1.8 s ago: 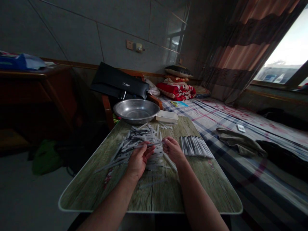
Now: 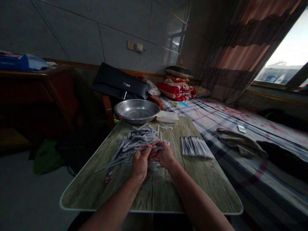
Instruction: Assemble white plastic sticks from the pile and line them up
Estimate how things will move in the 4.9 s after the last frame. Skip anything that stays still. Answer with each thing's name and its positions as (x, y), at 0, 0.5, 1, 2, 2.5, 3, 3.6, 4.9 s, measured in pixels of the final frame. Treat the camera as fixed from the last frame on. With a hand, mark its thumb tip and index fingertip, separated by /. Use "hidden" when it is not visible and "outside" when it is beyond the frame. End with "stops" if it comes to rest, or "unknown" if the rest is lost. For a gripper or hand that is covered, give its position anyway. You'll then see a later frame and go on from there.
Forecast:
white plastic pen stick: (153, 148) (153, 148) (164, 142) (200, 146) hidden hidden hidden hidden
left hand: (152, 146)/(150, 147) (147, 143)/(145, 144) (146, 145)/(142, 141) (150, 148)/(147, 143) (150, 148)/(147, 143) (148, 148)/(146, 143) (148, 149)/(146, 144) (148, 146)/(145, 145)
right hand: (160, 142)/(155, 145) (156, 147)/(155, 147) (161, 140)/(161, 143) (195, 149)/(196, 149) (174, 144)/(173, 144) (163, 146)/(160, 145) (164, 145)/(165, 145) (161, 155)/(160, 155)

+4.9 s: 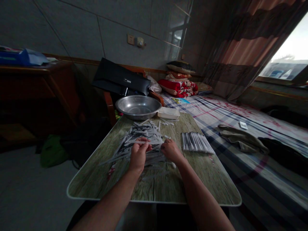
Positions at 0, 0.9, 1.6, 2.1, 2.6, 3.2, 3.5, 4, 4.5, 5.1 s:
left hand: (149, 141)/(146, 140) (142, 139)/(141, 140) (145, 139)/(143, 139) (148, 140)/(146, 140) (152, 142)/(151, 141) (148, 139)/(148, 141) (150, 140)/(149, 141) (149, 139)/(148, 140) (149, 140)/(149, 140) (151, 141)/(150, 140)
right hand: (162, 150)/(161, 150) (173, 140)/(173, 139) (171, 139)/(173, 138) (168, 140)/(167, 141) (166, 139)/(164, 142) (163, 142)/(160, 139) (165, 143)/(162, 142) (164, 146)/(162, 145) (163, 141)/(164, 140) (163, 142)/(163, 140)

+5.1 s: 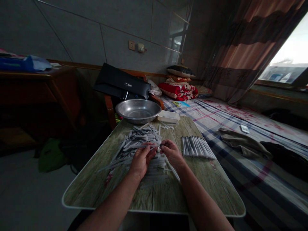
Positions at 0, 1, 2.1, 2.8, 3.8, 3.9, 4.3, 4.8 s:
right hand: (162, 147)/(163, 145) (161, 147)/(162, 146) (160, 148)/(161, 150) (163, 143)/(163, 152) (162, 144)/(163, 152) (165, 142)/(163, 150) (176, 143)/(174, 142) (174, 152)/(171, 149)

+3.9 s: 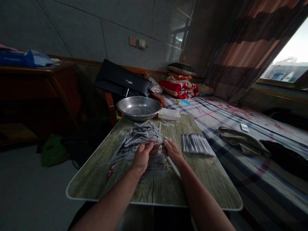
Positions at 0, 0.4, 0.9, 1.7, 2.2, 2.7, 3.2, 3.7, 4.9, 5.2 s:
white plastic pen stick: (154, 145) (150, 143) (151, 144) (164, 145) (166, 144) (165, 146) (167, 148) (166, 148) (170, 152) (205, 146)
left hand: (154, 143)/(153, 142) (148, 140)/(149, 141) (150, 142)/(149, 141) (161, 148)/(165, 149) (163, 149)/(166, 152) (164, 150)/(165, 154) (166, 153)/(168, 151) (164, 152)/(168, 148) (162, 151)/(163, 145) (159, 150)/(161, 142)
right hand: (165, 139)/(164, 147) (176, 140)/(174, 139) (174, 148)/(171, 146) (171, 138)/(170, 140) (173, 137)/(173, 138) (170, 139)/(171, 140) (172, 136)/(163, 145) (171, 137)/(157, 147) (178, 156)/(174, 153) (203, 147)/(201, 146)

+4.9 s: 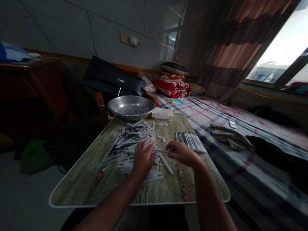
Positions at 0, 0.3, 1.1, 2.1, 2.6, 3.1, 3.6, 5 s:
white plastic pen stick: (163, 151) (197, 144) (198, 143) hidden hidden hidden hidden hidden
white plastic pen stick: hidden hidden hidden hidden hidden hidden (152, 146) (143, 144)
left hand: (155, 151)/(156, 144) (152, 150)/(154, 141) (149, 150)/(152, 142) (137, 143)/(139, 137) (133, 142)/(135, 136) (134, 143)/(135, 136) stops
right hand: (170, 154)/(167, 151) (195, 144)/(194, 144) (197, 145)/(197, 145) (166, 149)/(165, 144) (153, 161)/(151, 162) (155, 147)/(156, 146) (152, 148)/(149, 147) (151, 145)/(150, 144)

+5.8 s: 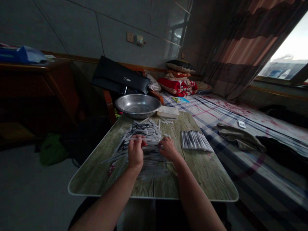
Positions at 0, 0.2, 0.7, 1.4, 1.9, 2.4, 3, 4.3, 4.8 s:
white plastic pen stick: (141, 139) (139, 139) (139, 138) (142, 137) (149, 138) (146, 138) (146, 138) (148, 138) (151, 140)
thin dark-tipped pen refill: hidden (155, 144) (159, 138) (158, 135) (157, 138) hidden hidden hidden hidden
left hand: (141, 137)/(141, 138) (144, 138)/(142, 137) (137, 137)/(137, 137) (139, 135)/(139, 136) (148, 137)/(146, 136) (144, 137)/(144, 136) (144, 136)/(144, 136) (146, 137)/(146, 137) (149, 138)/(147, 137)
right hand: (160, 149)/(157, 147) (159, 148)/(157, 147) (169, 136)/(169, 137) (170, 135)/(169, 136) (163, 138)/(160, 139) (159, 143)/(160, 144) (150, 181)/(147, 179) (162, 145)/(161, 144) (159, 143)/(161, 141)

